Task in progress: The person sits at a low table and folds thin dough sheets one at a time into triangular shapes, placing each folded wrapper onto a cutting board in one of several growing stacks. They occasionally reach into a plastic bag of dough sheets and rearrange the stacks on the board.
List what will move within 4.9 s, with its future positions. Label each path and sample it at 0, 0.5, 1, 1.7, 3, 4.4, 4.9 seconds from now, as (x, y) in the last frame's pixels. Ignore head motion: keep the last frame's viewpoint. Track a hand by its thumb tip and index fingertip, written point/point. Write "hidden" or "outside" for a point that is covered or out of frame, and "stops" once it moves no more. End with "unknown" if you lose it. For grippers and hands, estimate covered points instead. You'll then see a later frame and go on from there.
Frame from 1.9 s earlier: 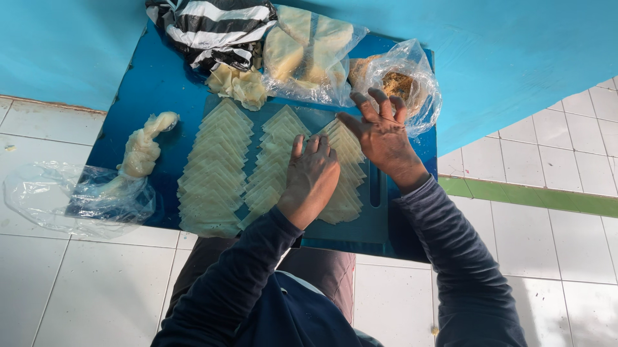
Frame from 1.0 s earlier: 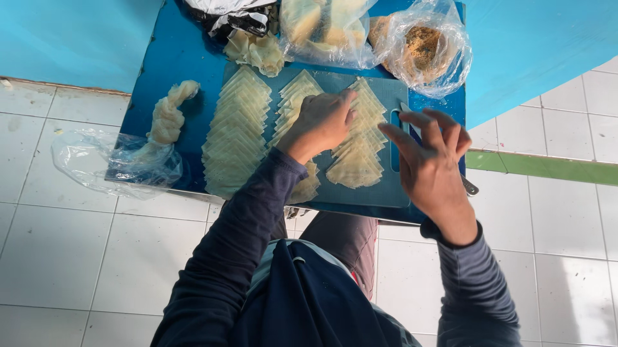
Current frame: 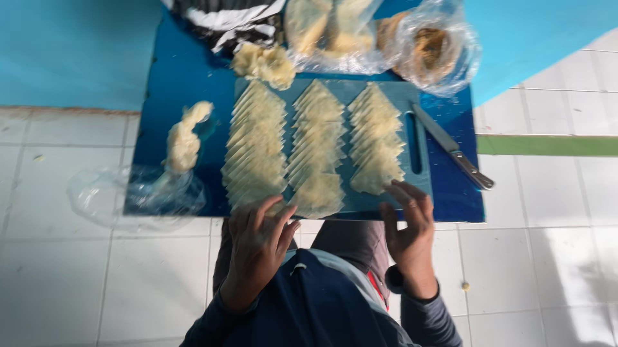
clear plastic spoon: hidden (446, 66) (446, 63) (440, 67) (340, 208) (345, 211) (463, 74)
left hand: (298, 226)/(291, 206) (274, 218)/(266, 202) (297, 215)/(285, 197) (294, 209)/(283, 200) (303, 218)/(296, 204) (314, 224)/(303, 203) (314, 220)/(303, 199)
right hand: (384, 204)/(388, 185) (454, 86)/(462, 72) (457, 75)/(460, 60) (454, 73)/(461, 64) (370, 213)/(371, 212) (379, 219)/(378, 228) (490, 87)/(495, 73)

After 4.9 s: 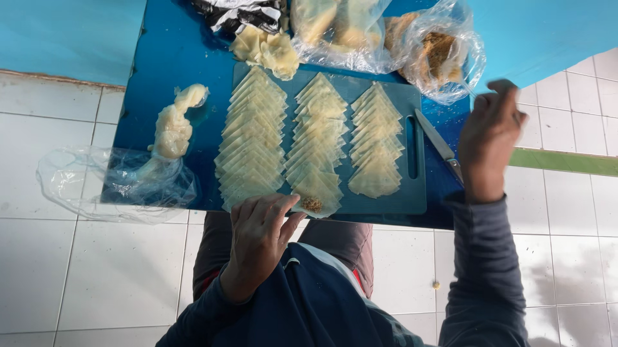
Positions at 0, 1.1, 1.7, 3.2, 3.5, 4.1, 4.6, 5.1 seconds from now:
left hand: (304, 216)/(295, 194) (306, 219)/(298, 200) (308, 222)/(306, 205) (304, 207)/(308, 192) (305, 200)/(308, 187) (306, 203)/(306, 190) (305, 197)/(303, 191) (305, 191)/(299, 185)
right hand: (484, 97)/(490, 83) (331, 219)/(339, 204) (338, 213)/(339, 206) (320, 203)/(318, 196) (319, 200)/(319, 190) (314, 206)/(315, 198) (311, 207)/(314, 194) (312, 200)/(315, 189)

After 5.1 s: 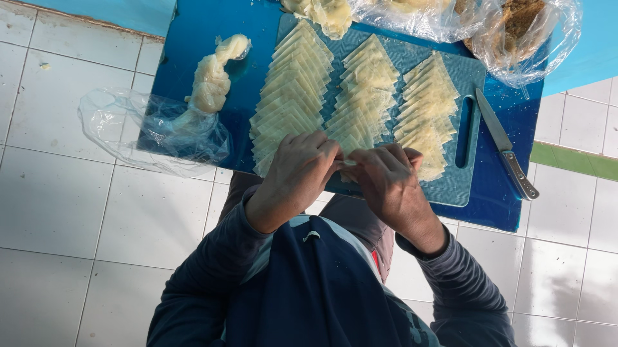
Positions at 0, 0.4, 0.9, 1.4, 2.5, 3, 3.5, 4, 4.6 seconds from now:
thin dough wrapper: (346, 164) (345, 162) (346, 160) (348, 147) (360, 134) (378, 113) (333, 230) hidden hidden
left hand: (340, 165)/(334, 158) (342, 165)/(334, 158) (344, 159)/(338, 151) (338, 143)/(338, 135) (349, 172)/(346, 156) (350, 170)/(348, 155) (344, 172)/(345, 155) (273, 207)/(269, 198) (321, 201)/(319, 185)
right hand: (345, 175)/(350, 164) (348, 167)/(351, 157) (351, 166)/(353, 154) (368, 167)/(360, 139) (373, 127)/(374, 119) (373, 117)/(374, 108) (341, 233)/(337, 228) (297, 146)/(301, 142) (354, 253)/(348, 244)

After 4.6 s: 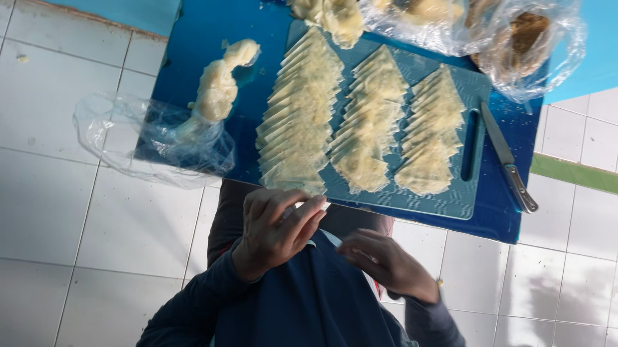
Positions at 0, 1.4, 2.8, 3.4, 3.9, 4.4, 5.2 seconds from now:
thin dough wrapper: (363, 172) (357, 167) (376, 180) (373, 177) (371, 178) (371, 177) (366, 179)
clear plastic spoon: hidden hidden hidden (511, 64) (502, 70) (511, 67) (376, 186)
left hand: (321, 210)/(321, 194) (334, 169)/(331, 152) (341, 180)/(343, 159) (335, 180)/(333, 162) stops
right hand: (351, 261)/(345, 251) (367, 163)/(370, 151) (442, 176)/(446, 165) (520, 86)/(528, 78) (512, 85)/(512, 83) (527, 85)/(528, 81) (406, 202)/(404, 193)

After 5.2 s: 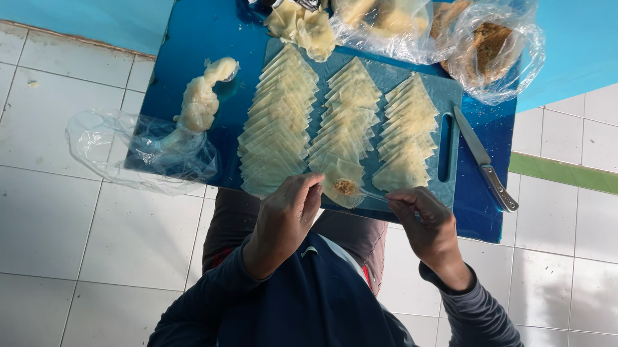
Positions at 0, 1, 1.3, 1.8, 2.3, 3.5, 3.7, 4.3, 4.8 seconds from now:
clear plastic spoon: (363, 192) (363, 194) (406, 169) hidden hidden hidden hidden hidden hidden
left hand: (320, 189)/(319, 174) (326, 191)/(324, 176) (322, 192)/(321, 175) (319, 190)/(321, 177) (331, 197)/(334, 184) (333, 204)/(336, 186) (335, 210)/(337, 187) (333, 206)/(336, 188) (332, 188)/(332, 183)
right hand: (393, 206)/(390, 198) (399, 206)/(394, 203) (444, 192)/(449, 192) (510, 95)/(524, 75) (365, 211)/(372, 194) (344, 201)/(348, 190) (345, 218)/(344, 195) (349, 198)/(347, 190) (346, 196)/(346, 186)

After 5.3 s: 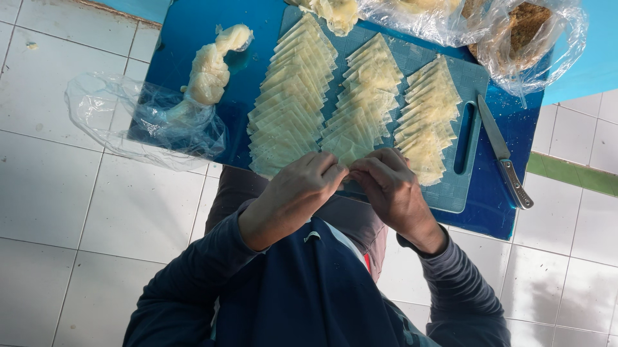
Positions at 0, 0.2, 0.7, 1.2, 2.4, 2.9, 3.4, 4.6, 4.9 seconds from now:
thin dough wrapper: (349, 171) (351, 166) (346, 167) (347, 163) (348, 146) (367, 144) (351, 218) hidden hidden
left hand: (338, 183)/(340, 173) (330, 174)/(337, 168) (336, 163)/(336, 158) (333, 162)/(337, 157) (333, 169)/(341, 153) (347, 175)/(347, 155) (351, 228)/(354, 202) (276, 180)/(272, 174) (242, 174)/(241, 175)
right hand: (355, 175)/(356, 167) (356, 178)/(357, 168) (355, 171)/(354, 161) (354, 168)/(357, 157) (367, 163)/(358, 135) (373, 157)/(377, 134) (352, 236)/(360, 214) (316, 165)/(316, 159) (279, 140)/(277, 134)

